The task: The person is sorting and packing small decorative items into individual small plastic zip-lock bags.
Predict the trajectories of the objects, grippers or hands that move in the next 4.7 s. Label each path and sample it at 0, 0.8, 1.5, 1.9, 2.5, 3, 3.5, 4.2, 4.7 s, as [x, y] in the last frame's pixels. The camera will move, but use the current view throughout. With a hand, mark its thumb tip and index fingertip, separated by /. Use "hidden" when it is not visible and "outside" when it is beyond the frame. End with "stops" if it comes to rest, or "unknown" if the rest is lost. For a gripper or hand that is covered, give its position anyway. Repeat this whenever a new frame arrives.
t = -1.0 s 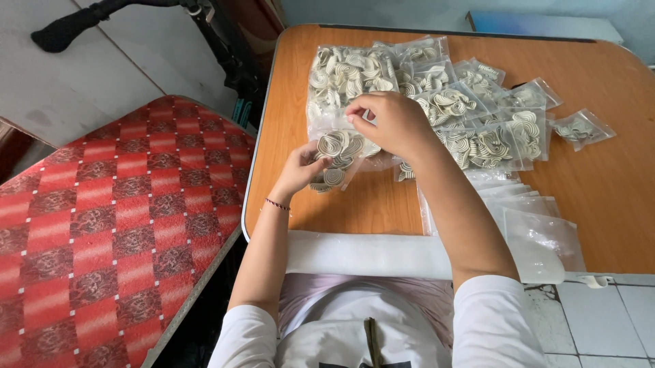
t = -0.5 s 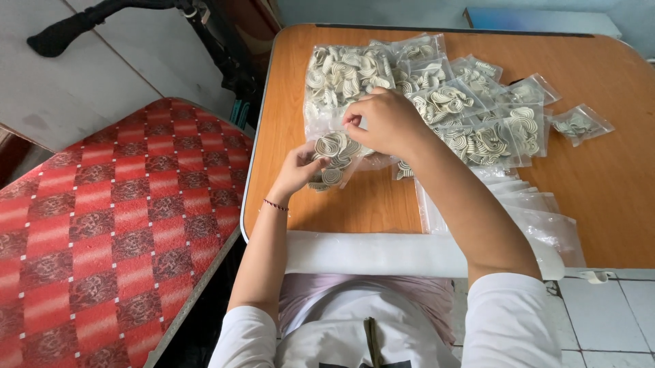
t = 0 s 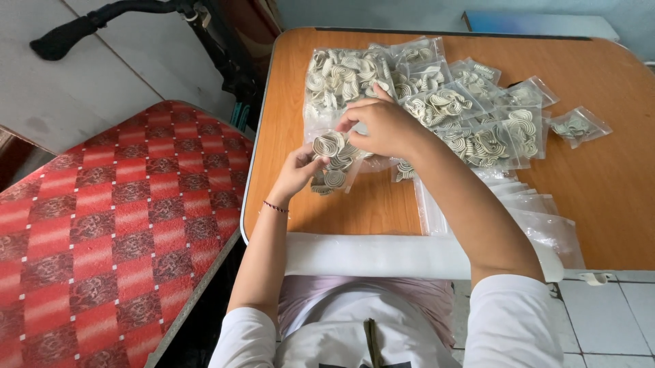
small clear zip-lock bag of spiral pieces: [334, 163] [335, 164] [336, 166] [336, 167] [337, 169] [337, 175] [339, 177] stops
right hand: [350, 136]/[344, 134] [351, 142]/[347, 138] [350, 145]/[347, 143] [355, 142]/[344, 133] [354, 147]/[347, 138] [349, 152]/[345, 136] [349, 162]/[349, 141] [348, 165]/[347, 159] [346, 162]/[348, 157]

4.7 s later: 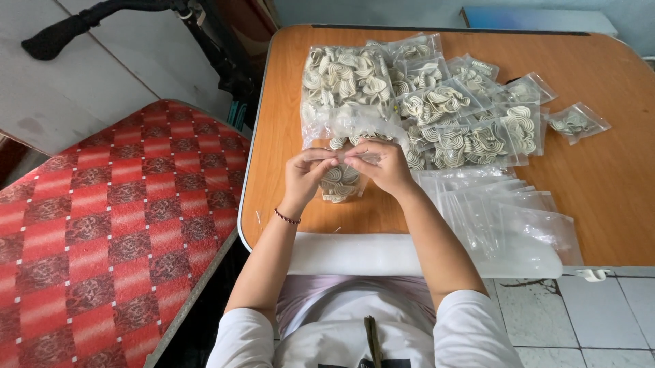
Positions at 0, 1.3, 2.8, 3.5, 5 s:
small clear zip-lock bag of spiral pieces: [340, 178] [340, 179] [335, 175] [336, 173] [333, 126]
left hand: [342, 162]/[337, 155] [343, 164]/[336, 158] [322, 153]/[325, 150] [320, 146]/[324, 150] [271, 135]/[279, 121]
right hand: [345, 160]/[346, 156] [343, 162]/[345, 157] [357, 153]/[358, 148] [365, 145]/[364, 143] [357, 154]/[357, 145]

